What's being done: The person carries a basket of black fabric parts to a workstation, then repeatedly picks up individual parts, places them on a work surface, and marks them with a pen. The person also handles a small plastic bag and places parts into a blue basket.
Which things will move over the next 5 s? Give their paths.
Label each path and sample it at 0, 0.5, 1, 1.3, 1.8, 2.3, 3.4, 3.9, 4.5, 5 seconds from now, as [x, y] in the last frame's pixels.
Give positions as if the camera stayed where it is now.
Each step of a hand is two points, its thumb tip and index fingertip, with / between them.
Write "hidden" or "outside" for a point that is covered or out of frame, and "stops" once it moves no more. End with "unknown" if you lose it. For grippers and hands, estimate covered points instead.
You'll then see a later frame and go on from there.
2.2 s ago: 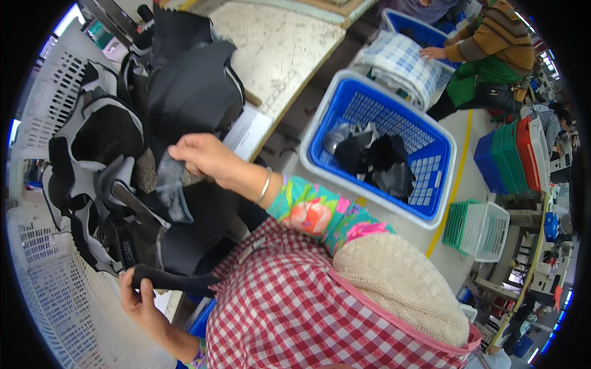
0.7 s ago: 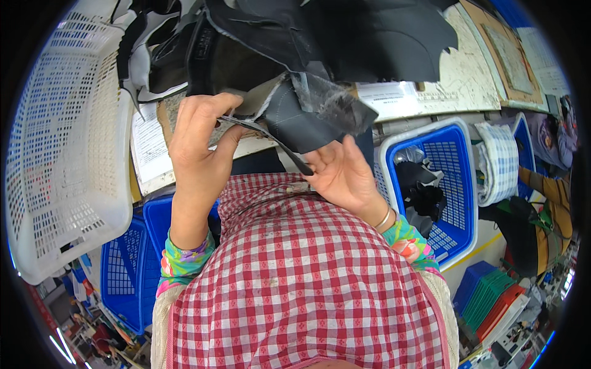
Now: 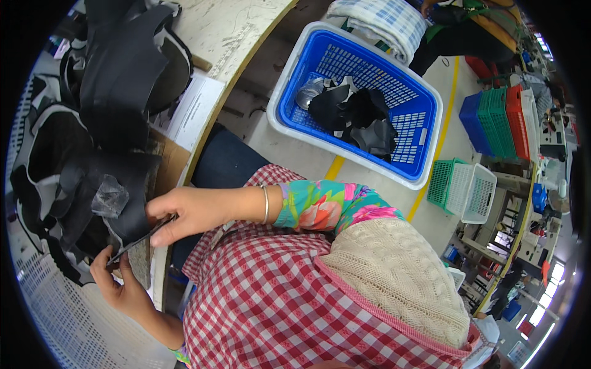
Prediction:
black leather shoe upper: [113, 208] [102, 199] [104, 223] [98, 213] [102, 222] [112, 229] [128, 238] [126, 234] [110, 225] [95, 216]
left hand: [122, 256]/[109, 246] [121, 258]/[109, 253] [118, 266]/[109, 266] [118, 266]/[109, 265] [130, 268]/[119, 265] [137, 271]/[127, 268] [163, 272]/[140, 262] [165, 272]/[145, 262] [143, 269]/[131, 259] [117, 269]/[93, 253]
right hand: [160, 246]/[150, 235] [134, 212]/[148, 221] [88, 193]/[79, 207] [120, 223]/[111, 223] [121, 186]/[90, 198] [127, 189]/[100, 201] [152, 232]/[137, 240] [160, 231]/[145, 236] [150, 229]/[147, 223] [136, 231]/[137, 228]

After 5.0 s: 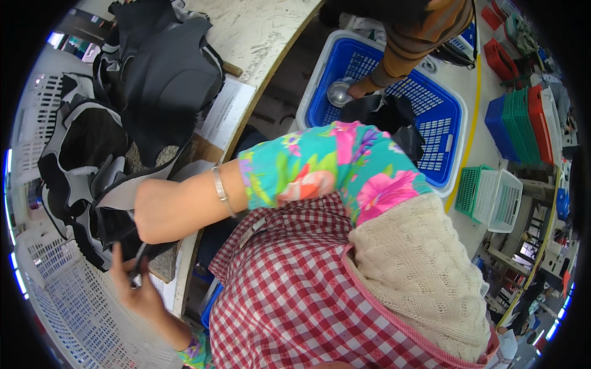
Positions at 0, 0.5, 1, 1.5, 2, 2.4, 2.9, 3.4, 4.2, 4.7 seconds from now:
black leather shoe upper: [125, 210] [111, 205] [123, 212] [131, 203] [126, 207] [106, 219] [107, 192] [110, 198] [118, 190] [109, 191]
left hand: [143, 262]/[120, 245] [134, 251]/[121, 237] [136, 233]/[128, 221] [135, 223]/[134, 207] [122, 251]/[109, 227] [83, 262]/[81, 242] [195, 244]/[179, 229] [154, 233]/[147, 224] [165, 222]/[158, 210] [137, 220]/[129, 207]
right hand: [166, 227]/[167, 224] [116, 199]/[119, 182] [138, 209]/[138, 192] [152, 195]/[156, 187] [147, 199]/[158, 192] [117, 212]/[133, 209] [121, 172]/[126, 179] [131, 187]/[132, 190] [124, 175]/[132, 181] [123, 167]/[126, 167]

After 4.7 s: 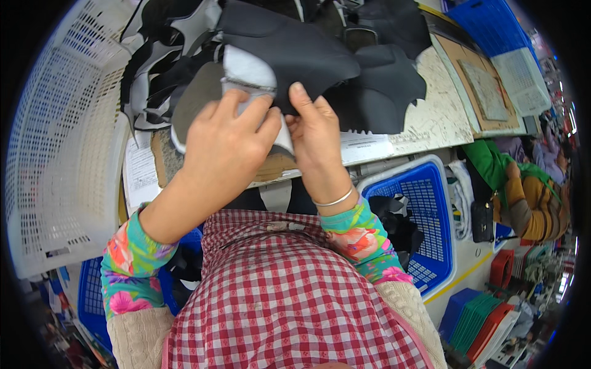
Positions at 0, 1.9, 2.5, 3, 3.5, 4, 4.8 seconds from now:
black leather shoe upper: [263, 78] [285, 210] stops
left hand: [258, 131]/[269, 115] [265, 224]/[258, 214] [272, 226]/[277, 220] [278, 225]/[279, 218] [285, 238]/[288, 232] [282, 230]/[289, 218] [281, 232]/[288, 220]
right hand: [297, 84]/[292, 86] [296, 256]/[300, 257] [297, 254]/[300, 254] [296, 254]/[299, 255] [306, 243]/[311, 233] [297, 232]/[307, 231] [296, 230]/[305, 231]

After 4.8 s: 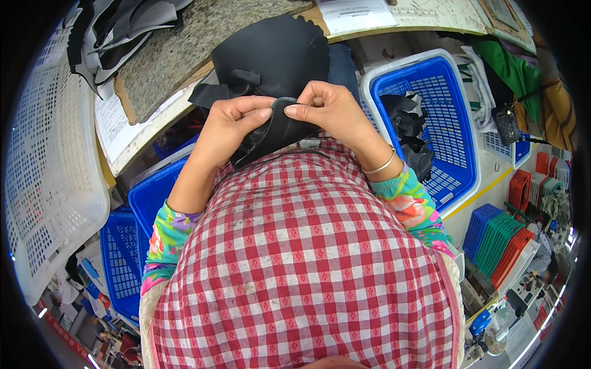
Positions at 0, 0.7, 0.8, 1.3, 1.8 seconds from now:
black leather shoe upper: [268, 92] [250, 96] [226, 106] [253, 101] [238, 100]
left hand: [270, 113]/[276, 100] [232, 79]/[231, 76] [226, 95]/[224, 89] [237, 107]/[245, 97] [216, 104]/[224, 97]
right hand: [288, 109]/[301, 110] [239, 102]/[245, 77] [230, 116]/[235, 91] [279, 115]/[277, 104] [251, 112]/[255, 100]

